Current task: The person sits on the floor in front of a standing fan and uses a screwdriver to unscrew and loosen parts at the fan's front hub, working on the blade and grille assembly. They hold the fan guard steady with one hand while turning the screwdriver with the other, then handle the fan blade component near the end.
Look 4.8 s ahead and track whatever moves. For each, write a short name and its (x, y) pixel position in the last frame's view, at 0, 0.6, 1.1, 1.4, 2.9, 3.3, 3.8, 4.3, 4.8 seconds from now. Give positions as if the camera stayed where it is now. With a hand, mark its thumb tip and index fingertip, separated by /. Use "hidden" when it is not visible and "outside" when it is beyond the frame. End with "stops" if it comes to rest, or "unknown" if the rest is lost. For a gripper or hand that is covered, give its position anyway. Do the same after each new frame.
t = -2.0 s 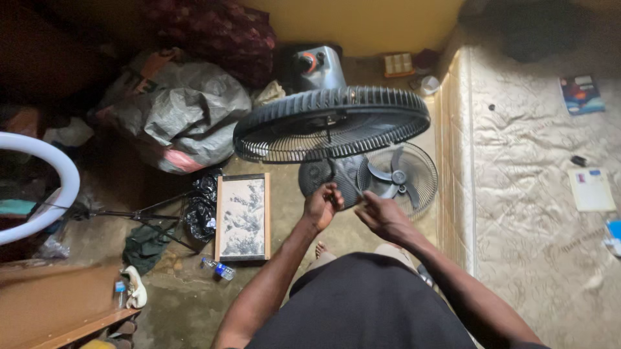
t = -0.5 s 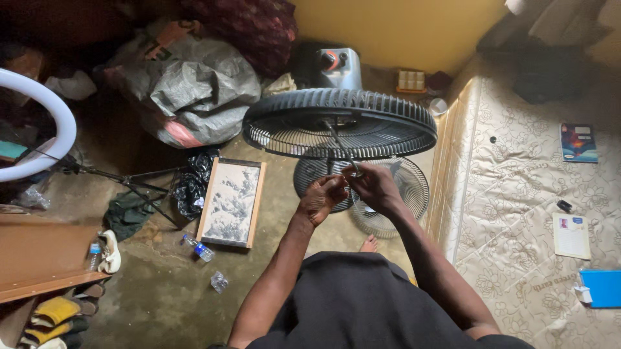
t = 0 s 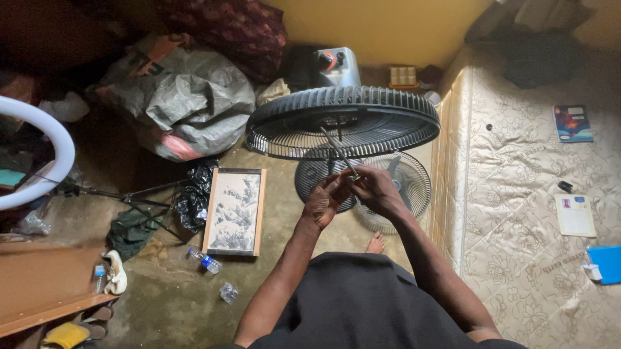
red-handled screwdriver: (350, 168) (365, 195) (365, 199) (369, 202) (361, 192) (366, 181) (354, 165) (352, 151) (352, 147)
black standing fan with rear grille: (340, 120) (340, 120) (340, 120) (340, 120) (340, 120) (340, 120) (343, 115) (338, 103) (336, 104)
left hand: (337, 180)/(339, 175) (322, 159)/(324, 155) (323, 158)/(326, 155) (325, 160)/(328, 156) (322, 144)/(328, 154) (299, 106)/(319, 124) (314, 54)/(319, 66) (308, 24)/(318, 38) (306, 17)/(320, 29)
right hand: (347, 184)/(344, 175) (373, 215)/(370, 191) (380, 215)/(369, 197) (385, 213)/(371, 200) (362, 213)/(365, 199) (364, 202)/(368, 189) (351, 181)/(356, 170) (350, 167)/(354, 158) (348, 159)/(352, 153)

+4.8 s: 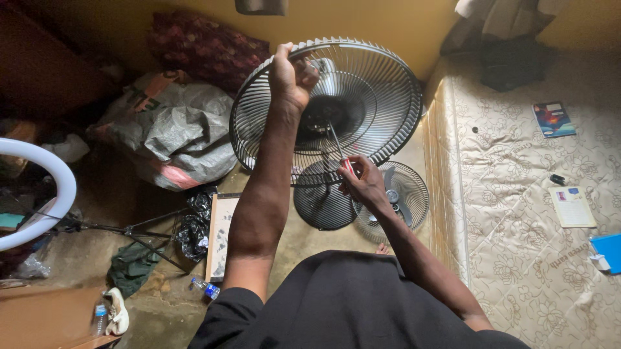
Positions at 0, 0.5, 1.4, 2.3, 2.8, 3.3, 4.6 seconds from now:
red-handled screwdriver: (343, 157) (344, 154) (340, 147) (340, 154) (340, 155) (342, 158) (335, 144)
left hand: (288, 43)/(302, 52) (292, 51)/(306, 60) (279, 44)/(292, 50) (279, 62)/(294, 67) (282, 64)/(296, 70) (278, 67)/(295, 74) (269, 47)/(283, 54)
right hand: (341, 168)/(344, 163) (342, 167)/(344, 160) (339, 156)/(340, 153) (343, 160)/(339, 159) (344, 161)/(341, 158) (347, 167)/(343, 163) (336, 149)/(334, 146)

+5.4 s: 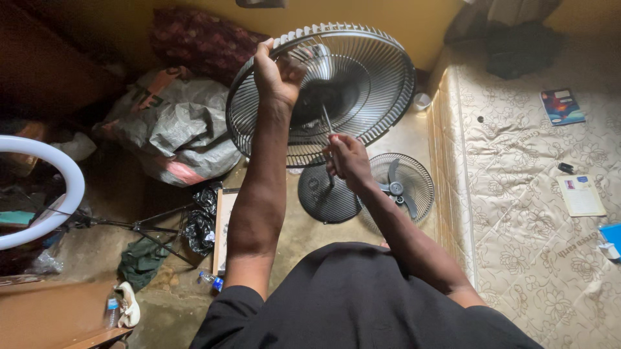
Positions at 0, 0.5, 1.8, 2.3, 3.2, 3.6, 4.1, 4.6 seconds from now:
red-handled screwdriver: (331, 132) (334, 133) (332, 135) (335, 132) (334, 140) (336, 133) (335, 145) (334, 139)
left hand: (268, 38)/(281, 47) (266, 51)/(277, 64) (272, 56)/(283, 71) (273, 55)/(284, 69) (269, 49)/(285, 49) (264, 54)/(277, 55) stops
right hand: (336, 137)/(329, 137) (338, 141)/(334, 143) (344, 147)/(330, 151) (344, 138)/(336, 144) (329, 150)/(338, 141) (345, 138)/(331, 144) (336, 154)/(333, 157) (336, 147)/(331, 154)

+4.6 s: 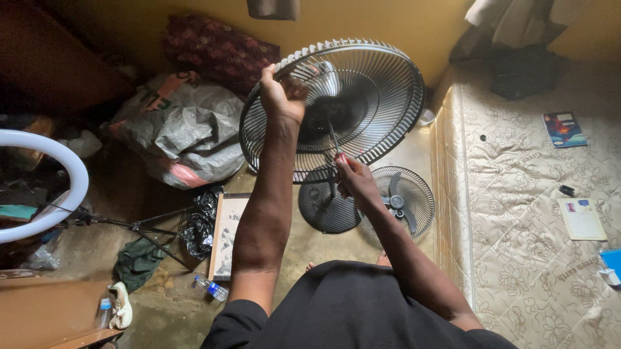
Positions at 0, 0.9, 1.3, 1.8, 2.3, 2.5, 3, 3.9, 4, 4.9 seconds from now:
red-handled screwdriver: (338, 150) (339, 151) (338, 151) (337, 149) (336, 150) (337, 150) (337, 148) (341, 142) stops
left hand: (271, 65)/(286, 68) (271, 64)/(284, 70) (271, 64)/(285, 67) (272, 64)/(289, 64) (272, 64)/(285, 66) (272, 64)/(286, 65) (275, 65)/(288, 68) (267, 69)/(282, 73) (268, 74)/(282, 72) (273, 84)/(288, 111)
right hand: (339, 158)/(334, 165) (343, 157)/(333, 162) (342, 157)/(333, 163) (341, 156)/(331, 162) (341, 156)/(330, 162) (342, 157)/(331, 163) (333, 162)/(342, 159) (343, 154)/(347, 151) (347, 148)/(352, 151) (346, 156)/(351, 146)

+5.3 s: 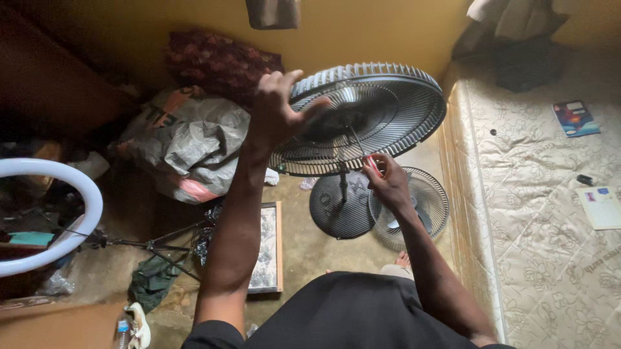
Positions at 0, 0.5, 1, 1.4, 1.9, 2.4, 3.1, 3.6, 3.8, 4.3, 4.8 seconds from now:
red-handled screwdriver: (364, 154) (374, 174) (378, 168) (372, 162) (379, 160) (381, 160) (366, 164) (375, 166) (375, 163) (372, 163) (368, 166)
black standing fan with rear grille: (346, 120) (360, 130) (360, 122) (350, 118) (350, 117) (352, 117) (349, 121) stops
left hand: (326, 99)/(299, 75) (333, 128)/(322, 110) (322, 124)/(304, 113) (311, 116)/(303, 106) (314, 119)/(303, 101) (321, 123)/(305, 105) (313, 121)/(302, 103) (302, 105)/(291, 97) (302, 99)/(290, 95) (304, 98)/(290, 92) (305, 106)/(293, 92)
right hand: (366, 166)/(369, 156) (379, 190)/(380, 181) (386, 184)/(387, 168) (387, 169)/(368, 172) (385, 176)/(390, 162) (385, 173)/(395, 157) (376, 182)/(379, 165) (383, 180)/(386, 168) (382, 177)/(385, 165) (380, 176)/(379, 169) (381, 178)/(371, 180)

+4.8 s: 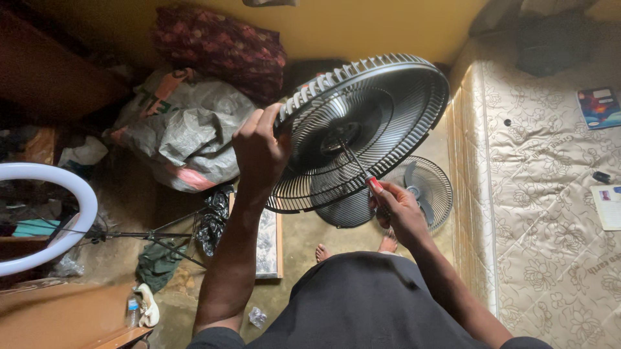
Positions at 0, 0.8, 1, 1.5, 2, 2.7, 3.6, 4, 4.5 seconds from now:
red-handled screwdriver: (366, 174) (367, 177) (366, 176) (362, 174) (367, 168) (370, 170) (357, 169) (361, 165) (355, 168)
left hand: (294, 121)/(281, 104) (296, 120)/(282, 105) (297, 119)/(282, 105) (298, 123)/(286, 106) (311, 131)/(296, 115) (340, 177)/(340, 178) (351, 148)/(358, 162) (348, 136)/(352, 146) (344, 143)/(348, 151)
right hand: (379, 189)/(369, 188) (379, 190)/(369, 188) (378, 190)/(368, 187) (379, 185)/(370, 189) (374, 179)/(377, 174) (371, 194)/(386, 172) (359, 187)/(362, 181) (364, 182)/(369, 169) (359, 184)/(360, 186)

